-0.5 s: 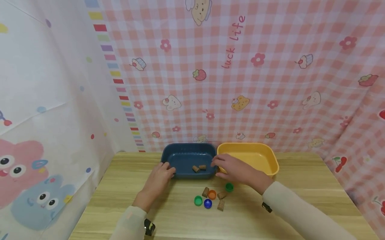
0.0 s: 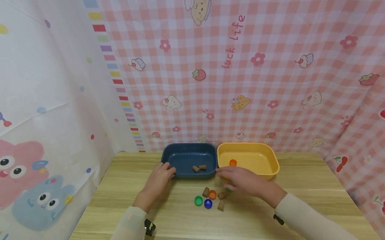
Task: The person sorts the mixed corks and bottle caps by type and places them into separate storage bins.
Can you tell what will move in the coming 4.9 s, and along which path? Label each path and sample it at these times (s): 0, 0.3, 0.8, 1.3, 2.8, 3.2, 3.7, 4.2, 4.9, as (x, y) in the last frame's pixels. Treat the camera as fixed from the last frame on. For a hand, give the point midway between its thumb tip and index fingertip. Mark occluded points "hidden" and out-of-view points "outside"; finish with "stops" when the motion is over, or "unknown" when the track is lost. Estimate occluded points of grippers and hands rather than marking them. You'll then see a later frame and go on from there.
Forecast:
green bottle cap: (229, 189) (229, 189) (229, 189) (230, 190) (236, 187) (234, 177) (234, 167) (237, 161) (239, 158)
right hand: (217, 179) (220, 185) (223, 188) (225, 188) (231, 184) (229, 176) (229, 167) (231, 161) (234, 159)

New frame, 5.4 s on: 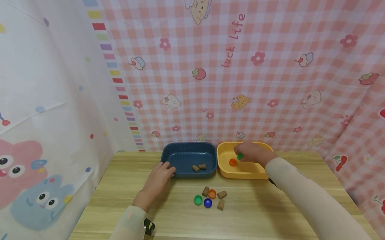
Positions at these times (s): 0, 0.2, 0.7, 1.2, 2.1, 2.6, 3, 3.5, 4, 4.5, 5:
green bottle cap: (240, 156) (240, 156) (242, 164) stops
right hand: (236, 158) (236, 158) (235, 159) (237, 160) (238, 159) (237, 163) (235, 170) (233, 179) (229, 186) (223, 190) (219, 192)

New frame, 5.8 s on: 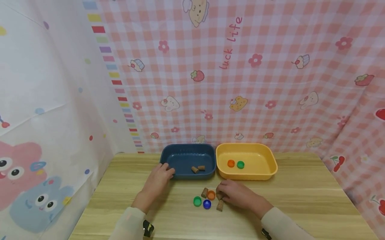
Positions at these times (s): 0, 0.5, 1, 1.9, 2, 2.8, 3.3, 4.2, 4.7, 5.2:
brown cork: (221, 196) (221, 195) (222, 194) (219, 187) (218, 186) (212, 175) (207, 169) (203, 164) stops
right hand: (218, 193) (217, 192) (219, 191) (216, 186) (216, 184) (210, 173) (206, 168) (201, 162) (199, 161) (198, 161)

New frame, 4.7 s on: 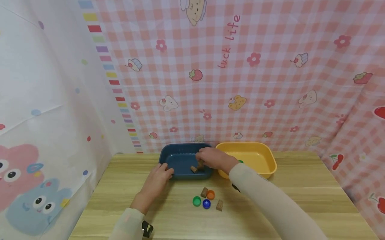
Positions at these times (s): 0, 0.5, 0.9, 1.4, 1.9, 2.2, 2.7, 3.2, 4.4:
right hand: (198, 161) (197, 161) (197, 162) (196, 162) (197, 162) (197, 163) (201, 167) (208, 178) (215, 202)

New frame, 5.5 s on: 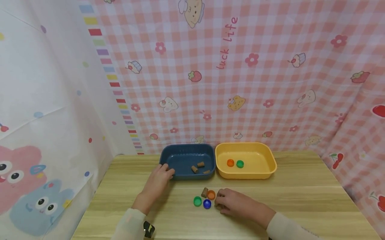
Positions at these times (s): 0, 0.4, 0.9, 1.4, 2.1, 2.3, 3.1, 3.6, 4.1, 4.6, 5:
brown cork: (218, 205) (218, 204) (218, 200) (215, 190) (207, 173) (206, 170) (202, 165) stops
right hand: (216, 205) (216, 206) (215, 199) (213, 189) (205, 174) (203, 171) (199, 165) stops

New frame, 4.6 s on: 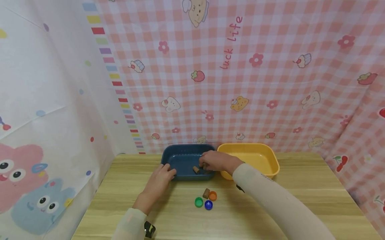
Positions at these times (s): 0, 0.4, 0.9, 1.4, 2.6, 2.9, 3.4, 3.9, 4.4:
right hand: (201, 167) (201, 166) (201, 166) (204, 167) (211, 184) (212, 189) (211, 194) stops

